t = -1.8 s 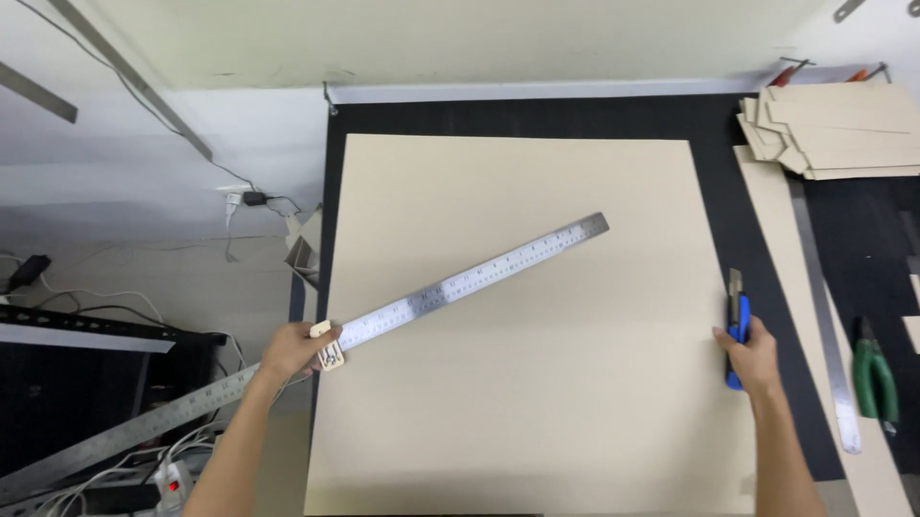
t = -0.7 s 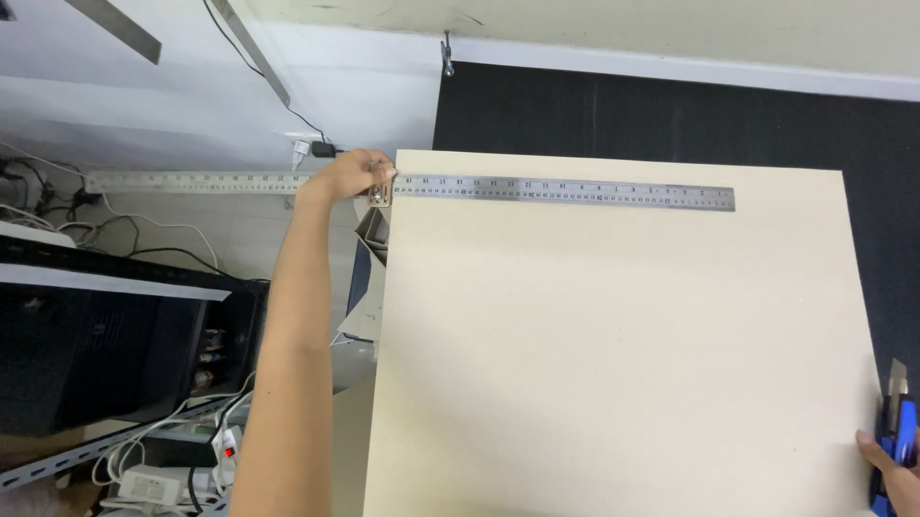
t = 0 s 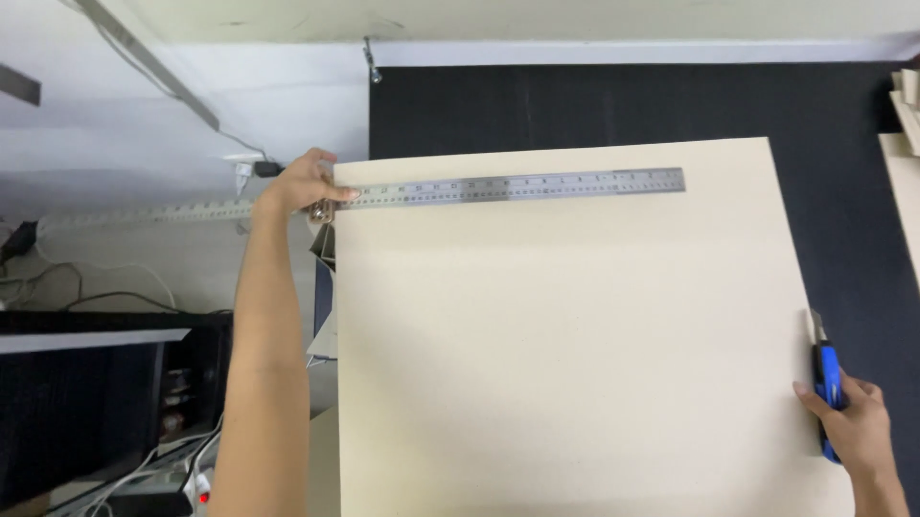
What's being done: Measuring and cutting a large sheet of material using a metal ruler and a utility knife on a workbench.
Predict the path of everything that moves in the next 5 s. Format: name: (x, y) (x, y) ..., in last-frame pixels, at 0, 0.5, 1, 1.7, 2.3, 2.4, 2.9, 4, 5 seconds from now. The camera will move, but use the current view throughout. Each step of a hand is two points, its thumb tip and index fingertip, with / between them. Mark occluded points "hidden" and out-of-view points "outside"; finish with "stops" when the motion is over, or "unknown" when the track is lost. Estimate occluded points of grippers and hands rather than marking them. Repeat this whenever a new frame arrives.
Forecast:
large beige cardboard sheet: (575, 337) (584, 336) (581, 337) (558, 354) (547, 338) (547, 337) (552, 356) (529, 308) (529, 308)
long steel ruler with brass stop: (352, 197) (353, 199) (349, 202) (346, 200) (349, 202) (348, 202) (348, 201) (324, 191) (386, 230)
blue utility knife: (827, 385) (829, 379) (817, 374) (804, 368) (799, 359) (800, 356) (804, 357) (848, 344) (858, 362)
left hand: (355, 197)/(332, 164) (356, 199)/(337, 182) (356, 201)/(335, 175) (355, 198)/(333, 167) (354, 196)/(330, 168) (354, 198)/(329, 170) (354, 200)/(337, 170) (318, 200)/(304, 195) (376, 231)/(376, 220)
right hand: (799, 385)/(824, 376) (798, 373)/(821, 369) (787, 376)/(810, 372) (784, 378)/(808, 353) (780, 368)/(804, 342) (780, 368)/(806, 341) (792, 365)/(811, 347) (865, 358)/(877, 344) outside

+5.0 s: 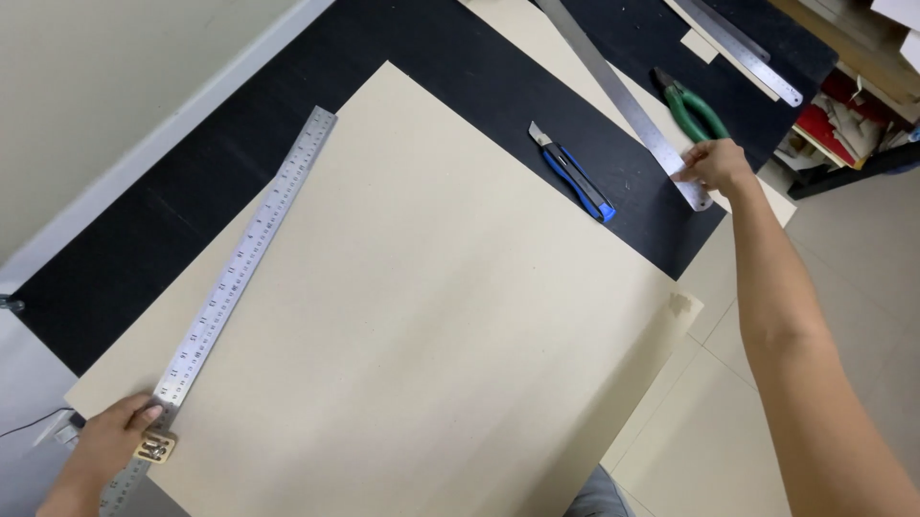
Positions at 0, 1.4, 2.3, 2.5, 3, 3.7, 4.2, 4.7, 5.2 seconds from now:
long steel ruler with brass stop: (170, 395) (252, 348) (214, 389) (210, 394) (212, 387) (210, 388) (208, 383) (205, 392) (208, 403)
medium steel ruler: hidden outside (595, 237) (550, 265) (531, 238) (521, 226) (509, 223) (630, 112) (584, 136)
left hand: (154, 408)/(155, 394) (244, 355)/(227, 347) (224, 384)/(202, 381) (218, 391)/(190, 392) (216, 390)/(186, 389) (215, 396)/(180, 393) (211, 398)/(180, 395) (210, 391)/(185, 386) (205, 407)/(182, 432)
right hand: (674, 177)/(682, 166) outside (686, 344)/(701, 334) (620, 332)/(637, 315) (670, 340)/(677, 345) (685, 318)/(692, 326) (603, 302)/(601, 289) (731, 175)/(735, 171) (567, 172)/(586, 138)

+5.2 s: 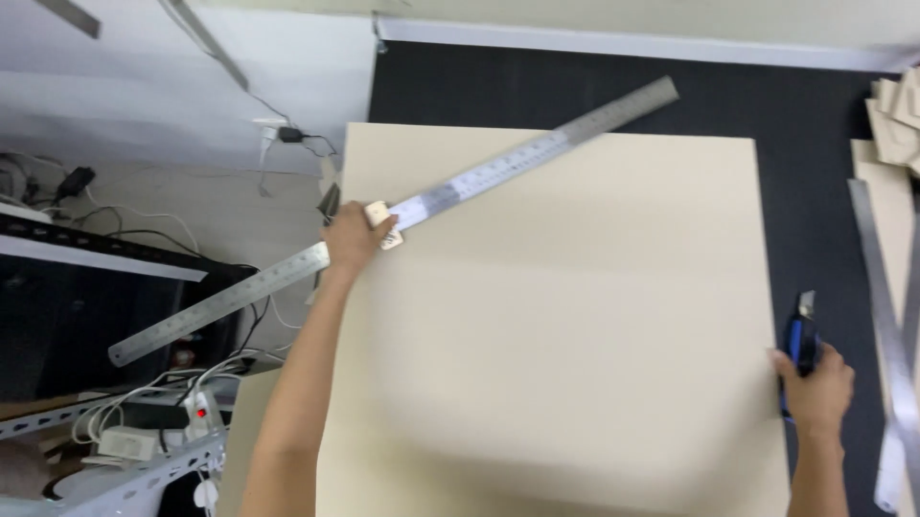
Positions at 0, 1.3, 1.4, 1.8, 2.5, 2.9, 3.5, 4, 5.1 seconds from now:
large beige cardboard sheet: (553, 323) (530, 341) (520, 345) (531, 352) (531, 352) (545, 310) (533, 294) (534, 277) (534, 277)
long steel ruler with brass stop: (395, 218) (347, 213) (345, 223) (347, 238) (356, 221) (350, 248) (351, 264) stops
blue utility knife: (799, 349) (773, 298) (780, 292) (659, 249) (677, 278) (808, 408) (796, 330) (687, 315) (671, 306)
left hand: (394, 219)/(364, 216) (350, 212)/(340, 185) (349, 229)/(336, 195) (351, 241)/(338, 225) (360, 226)/(355, 194) (357, 246)/(353, 186) (357, 262)/(347, 199) (359, 263)/(345, 226) (352, 258)/(344, 231)
right hand: (780, 353)/(825, 348) (770, 276)/(772, 297) (760, 284)/(763, 299) (664, 259)/(676, 220) (670, 288)/(692, 260) (780, 399)/(797, 427) (768, 320)/(779, 328) (680, 329)/(702, 308) (668, 327)/(678, 291)

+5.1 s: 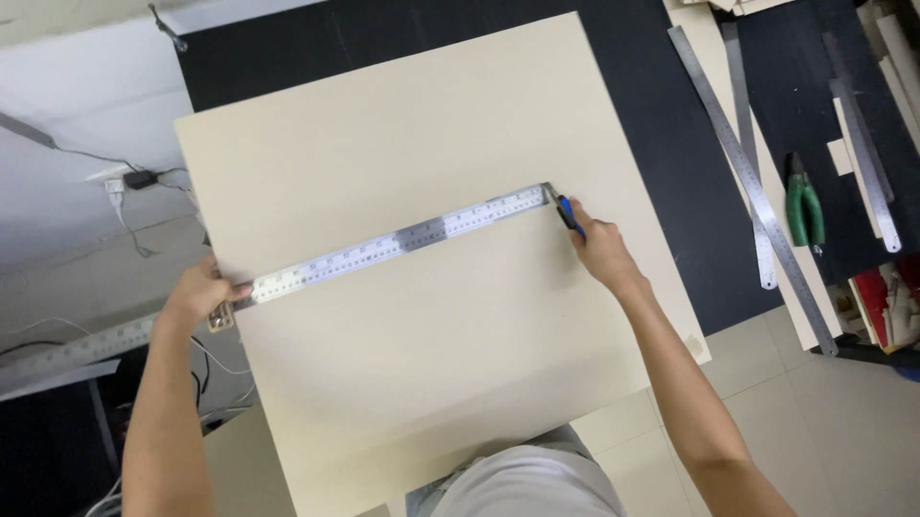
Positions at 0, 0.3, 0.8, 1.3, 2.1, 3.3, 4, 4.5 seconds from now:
large beige cardboard sheet: (438, 244) (438, 244) (438, 244) (438, 244) (438, 244) (446, 224) (456, 240) (466, 251)
long steel ruler with brass stop: (249, 294) (247, 298) (247, 301) (247, 298) (250, 295) (291, 404) (281, 386) (299, 424)
blue utility knife: (569, 217) (561, 209) (560, 213) (559, 207) (564, 210) (710, 282) (691, 253) (693, 255)
left hand: (250, 293)/(230, 268) (246, 297)/(230, 276) (245, 297)/(227, 278) (248, 298)/(222, 275) (255, 290)/(230, 265) (290, 405)/(245, 344) (277, 391)/(234, 331) (292, 426)/(245, 368)
right hand: (574, 235)/(571, 200) (568, 232)/(569, 195) (571, 230)/(562, 193) (569, 228)/(561, 195) (571, 229)/(564, 200) (685, 286)/(705, 285) (662, 251)/(687, 241) (666, 235)/(699, 242)

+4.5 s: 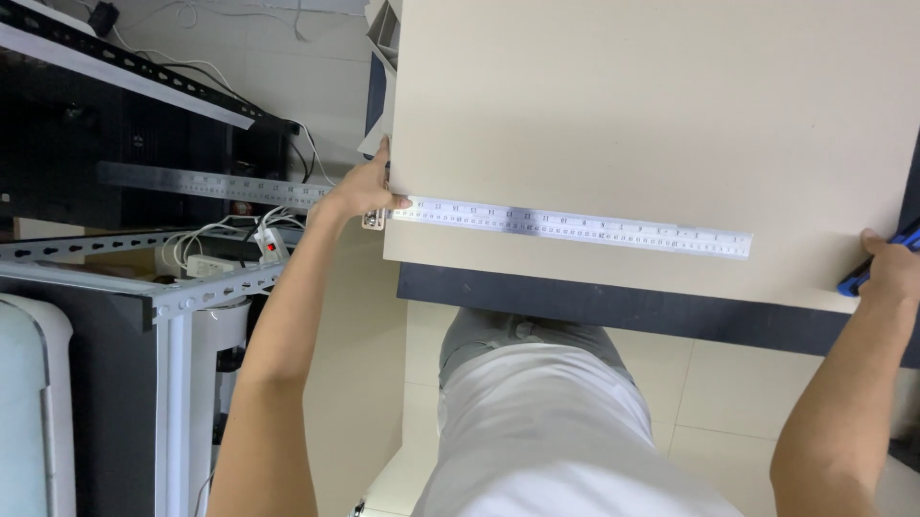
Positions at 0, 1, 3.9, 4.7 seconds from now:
large beige cardboard sheet: (654, 115) (630, 91) (616, 67) (590, 63)
long steel ruler with brass stop: (410, 208) (401, 200) outside outside
blue utility knife: (888, 258) (770, 279) outside outside
left hand: (406, 205)/(385, 133) (408, 197)/(391, 167) (535, 184)/(518, 140) (423, 193)/(389, 192)
right hand: (872, 222)/(908, 249) (762, 297)/(792, 264) (861, 507)/outside outside

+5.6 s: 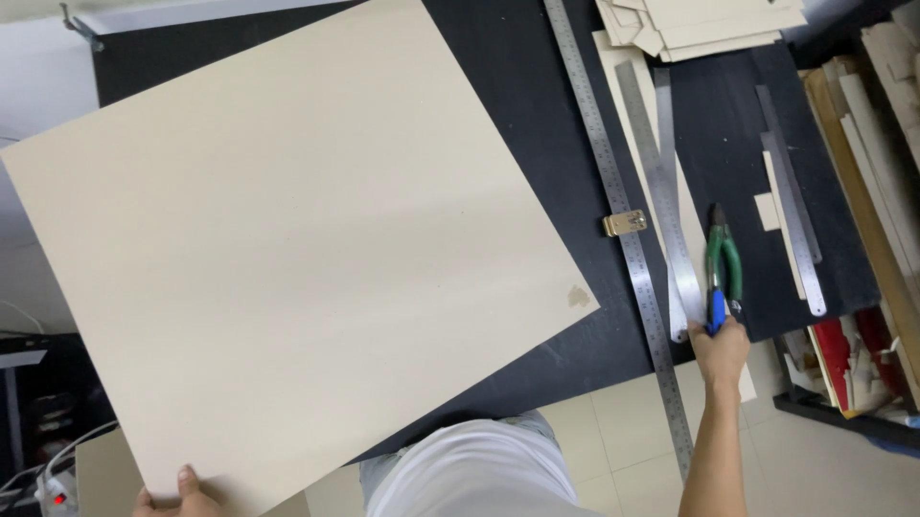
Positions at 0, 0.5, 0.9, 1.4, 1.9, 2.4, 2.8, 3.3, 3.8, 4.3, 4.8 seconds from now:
blue utility knife: (716, 307) (661, 294) (453, 231) (439, 202) (425, 193) stops
medium steel ruler: (664, 215) (610, 139) (386, 162) (387, 173) (384, 171) (384, 169) (389, 163) (386, 150) stops
right hand: (695, 324)/(712, 329) (626, 299)/(640, 294) (439, 250)/(447, 240) (440, 220)/(446, 189) (432, 214)/(421, 180) (432, 213)/(421, 179) (432, 218)/(420, 182) stops

